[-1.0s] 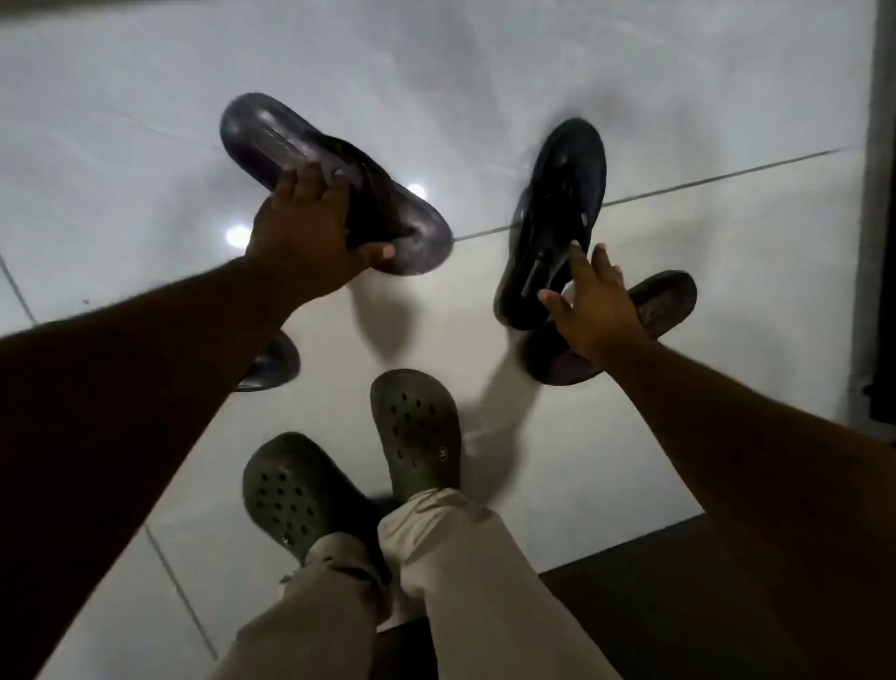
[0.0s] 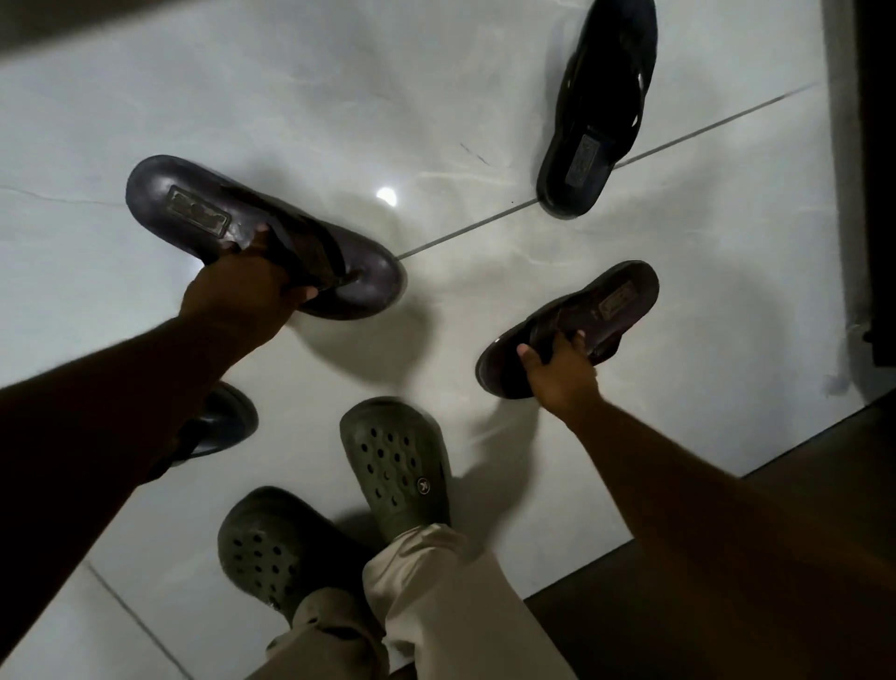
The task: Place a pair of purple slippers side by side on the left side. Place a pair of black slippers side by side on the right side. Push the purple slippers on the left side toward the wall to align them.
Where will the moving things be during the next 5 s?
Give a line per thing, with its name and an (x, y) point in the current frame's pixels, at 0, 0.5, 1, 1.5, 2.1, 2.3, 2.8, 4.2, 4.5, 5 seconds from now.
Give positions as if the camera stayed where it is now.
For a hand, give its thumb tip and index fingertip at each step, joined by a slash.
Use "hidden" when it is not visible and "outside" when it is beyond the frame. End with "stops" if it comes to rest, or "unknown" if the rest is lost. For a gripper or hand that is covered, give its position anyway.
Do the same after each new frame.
purple slipper: (266, 238) (194, 237) (119, 222) outside outside stops
purple slipper: (567, 329) (356, 226) (194, 192) (38, 213) (57, 190) stops
black slipper: (599, 101) (599, 101) (599, 101) (599, 101) (599, 101) (599, 101) (557, 186) hidden (415, 120) (464, 148)
black slipper: (196, 428) (196, 428) (196, 428) (196, 428) (296, 383) (360, 286) (372, 129) (327, 183) (327, 156) (272, 160)
left hand: (307, 287)/(292, 260) (189, 298)/(200, 247) (160, 285)/(154, 246) (18, 352)/outside (359, 362)/(342, 374) (406, 281)/(382, 282) (374, 186)/(355, 173) (330, 208)/(323, 190) (338, 192)/(325, 172) (16, 311)/outside
right hand: (523, 344)/(557, 333) (356, 282)/(358, 224) (200, 219)/(189, 138) (96, 280)/(94, 183) (468, 238)/(512, 178) (551, 162)/(591, 96) (504, 268)/(540, 219) unknown

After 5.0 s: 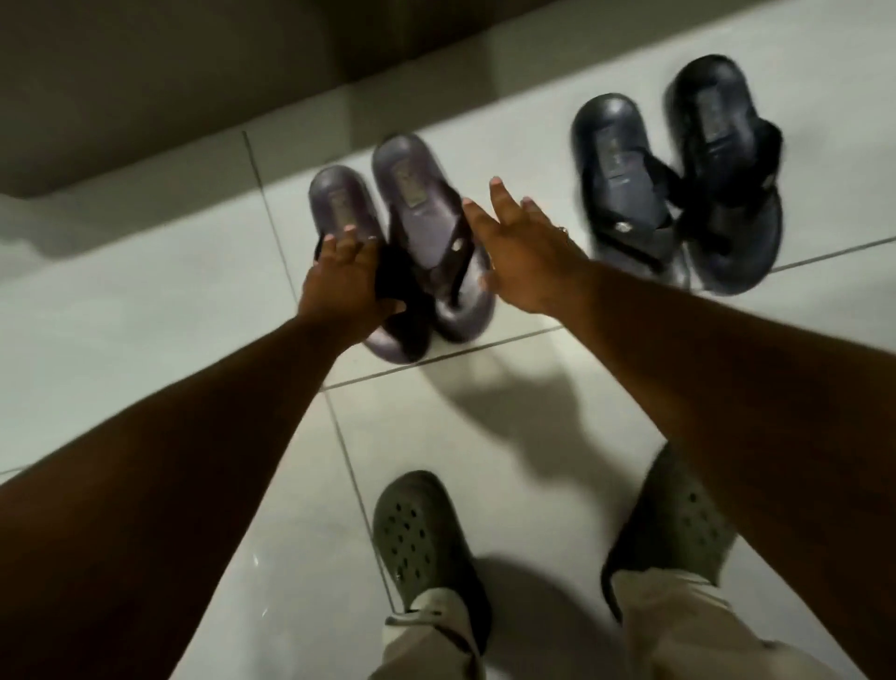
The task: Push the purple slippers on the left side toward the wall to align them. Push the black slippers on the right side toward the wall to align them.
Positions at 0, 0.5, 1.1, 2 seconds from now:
purple slipper: (367, 264) (254, 303) (159, 335) hidden
purple slipper: (434, 238) (325, 287) (213, 327) hidden
black slipper: (724, 174) (724, 174) (724, 174) (702, 167)
black slipper: (630, 203) hidden hidden (720, 167)
left hand: (401, 303)/(373, 233) (257, 343)/(269, 323) (180, 378)/(161, 332) (745, 216)/(725, 188)
right hand: (485, 273)/(470, 196) (308, 340)/(309, 308) (215, 360)/(231, 313) (797, 204)/(798, 155)

